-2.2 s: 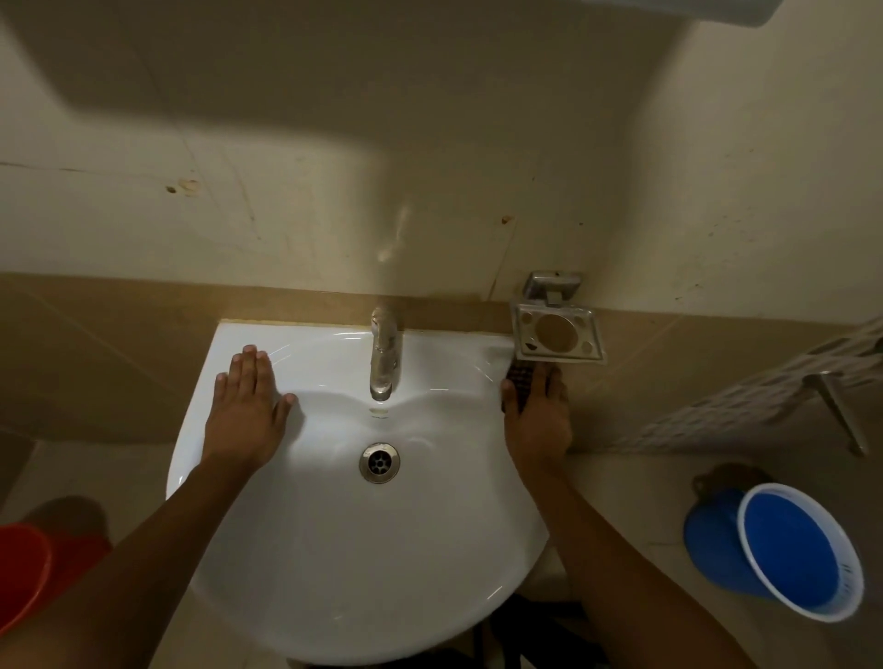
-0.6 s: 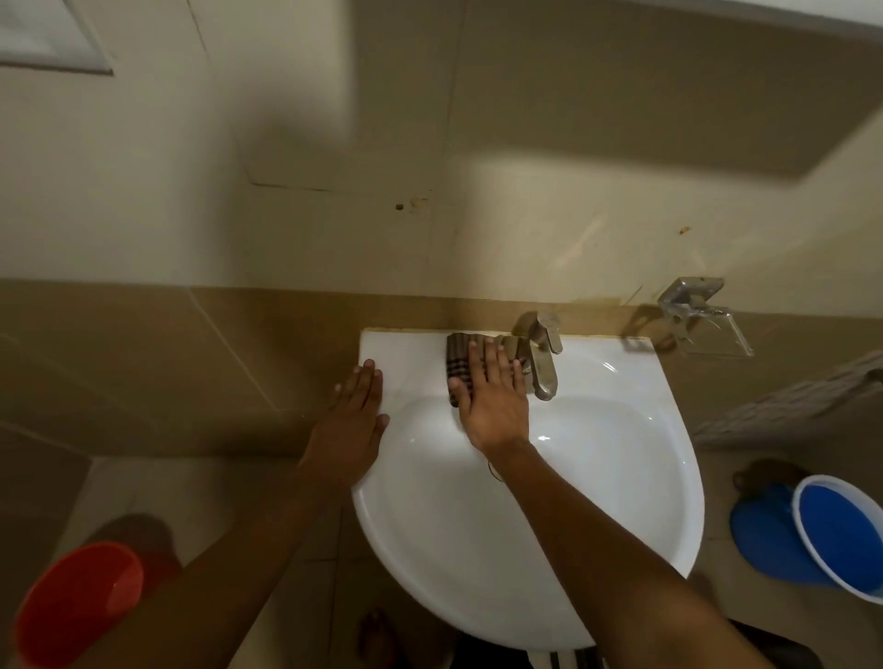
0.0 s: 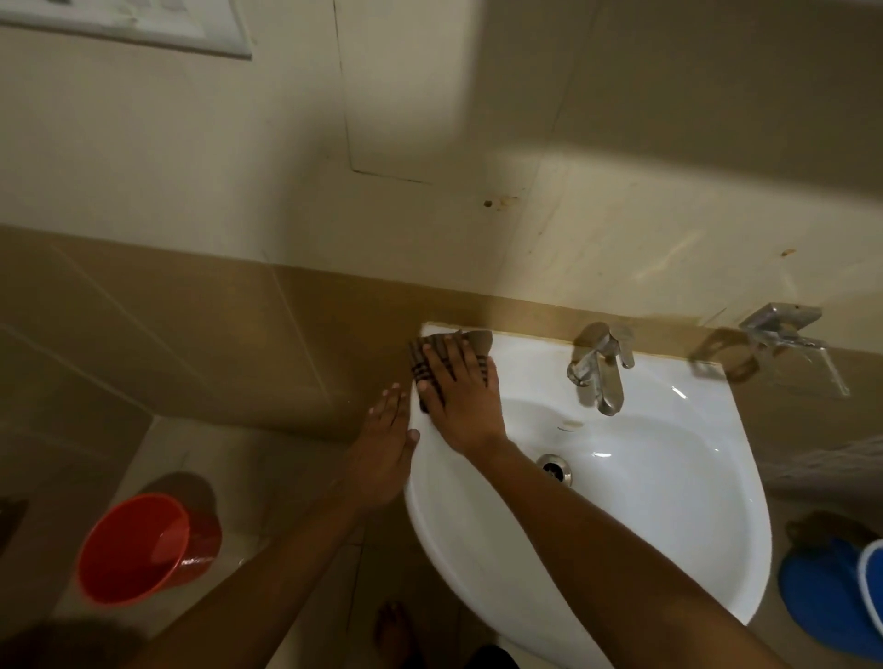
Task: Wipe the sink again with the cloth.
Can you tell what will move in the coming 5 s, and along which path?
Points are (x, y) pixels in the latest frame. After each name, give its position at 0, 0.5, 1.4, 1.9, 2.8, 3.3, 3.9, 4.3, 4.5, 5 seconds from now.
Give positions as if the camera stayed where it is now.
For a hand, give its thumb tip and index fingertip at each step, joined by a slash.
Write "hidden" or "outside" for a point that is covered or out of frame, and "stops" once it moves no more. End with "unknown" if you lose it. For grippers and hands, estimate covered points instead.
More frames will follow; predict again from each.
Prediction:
brown checkered cloth: (448, 359) (431, 419) (615, 642) (580, 637) (733, 530) (647, 462) (664, 532) (551, 567) (499, 529) (472, 485)
left hand: (416, 422)/(404, 389) (387, 460)/(401, 470) (474, 592)/(437, 555) (477, 597)/(446, 555) (430, 495)/(414, 442) (425, 475)/(415, 421) (427, 479)/(413, 422) (428, 476)/(414, 420) (421, 468)/(410, 419) (424, 464)/(418, 416)
right hand: (429, 376)/(435, 340) (397, 444)/(418, 397) outside/(601, 618) outside/(554, 618) (709, 548)/(703, 505) (628, 495)/(612, 453) (633, 556)/(632, 510) (526, 582)/(530, 537) (473, 542)/(483, 500) (450, 509)/(457, 462)

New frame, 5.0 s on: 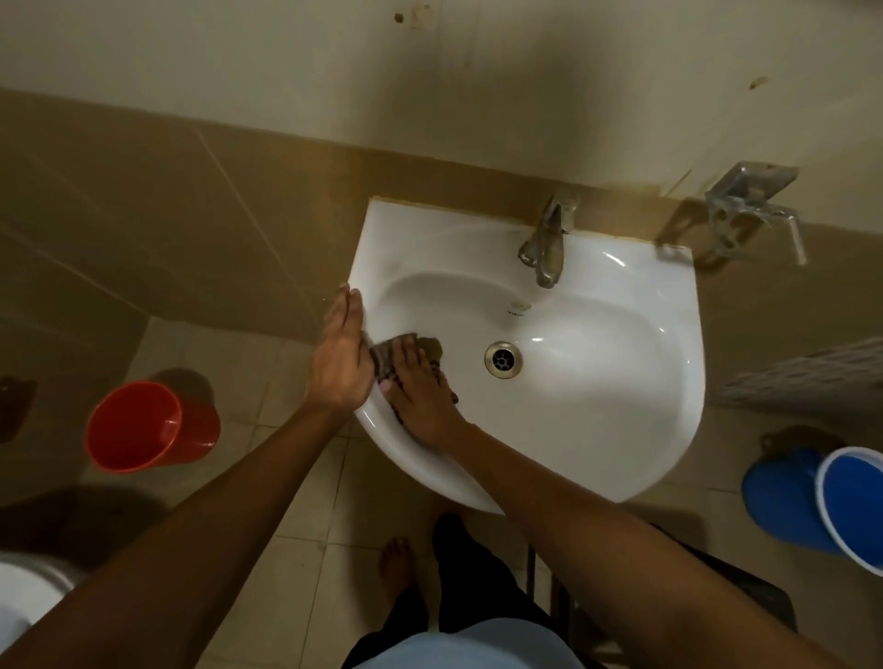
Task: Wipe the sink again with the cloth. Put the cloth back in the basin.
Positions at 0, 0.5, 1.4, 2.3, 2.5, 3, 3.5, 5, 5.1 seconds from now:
brown checkered cloth: (410, 360) (544, 356) (423, 312) (559, 445) (476, 472) (495, 434) (537, 407) outside outside
left hand: (357, 335)/(351, 289) (358, 335)/(351, 289) (359, 333)/(351, 288) (355, 343)/(347, 294) (373, 350)/(352, 300) (488, 390)/(485, 392) (526, 384)/(521, 372) outside outside
right hand: (384, 379)/(399, 341) (530, 382)/(527, 343) (406, 321)/(422, 308) (553, 459)/(546, 445) (494, 476)/(474, 468) (517, 396)/(485, 396) (572, 415)/(565, 399) outside outside

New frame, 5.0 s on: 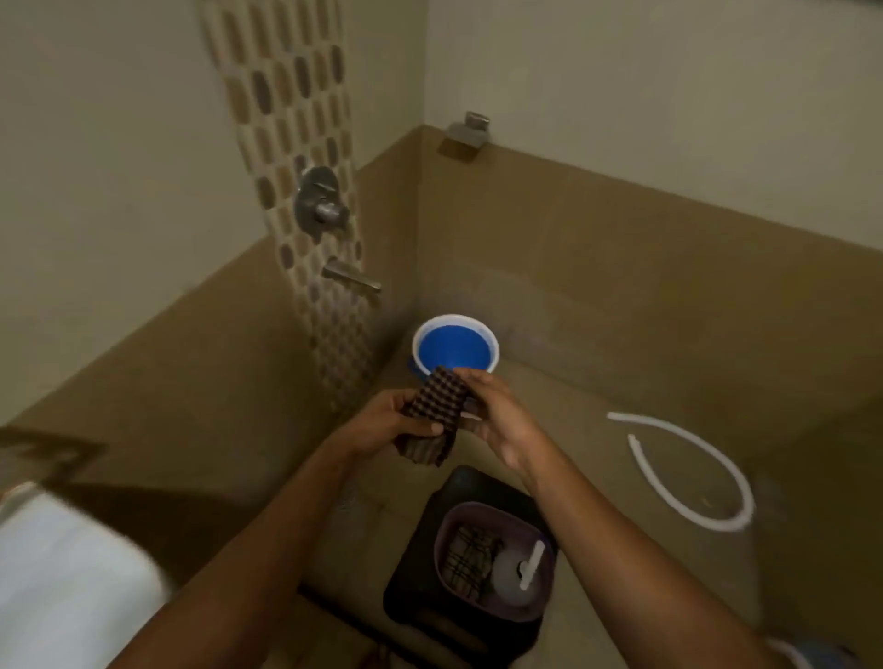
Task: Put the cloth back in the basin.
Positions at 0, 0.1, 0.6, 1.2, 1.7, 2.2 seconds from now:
brown checkered cloth: (435, 414) (449, 419) (491, 499) (469, 535) (461, 536) (462, 527)
left hand: (441, 435)/(443, 419) (460, 439)/(462, 422) (475, 524)/(479, 508) (437, 543)/(433, 538) (434, 545)/(436, 545) (443, 514)/(441, 498)
right hand: (455, 377)/(443, 376) (480, 388)/(450, 409) (496, 518)/(495, 507) (476, 544)/(479, 542) (469, 547)/(473, 548) (475, 527)/(480, 527)

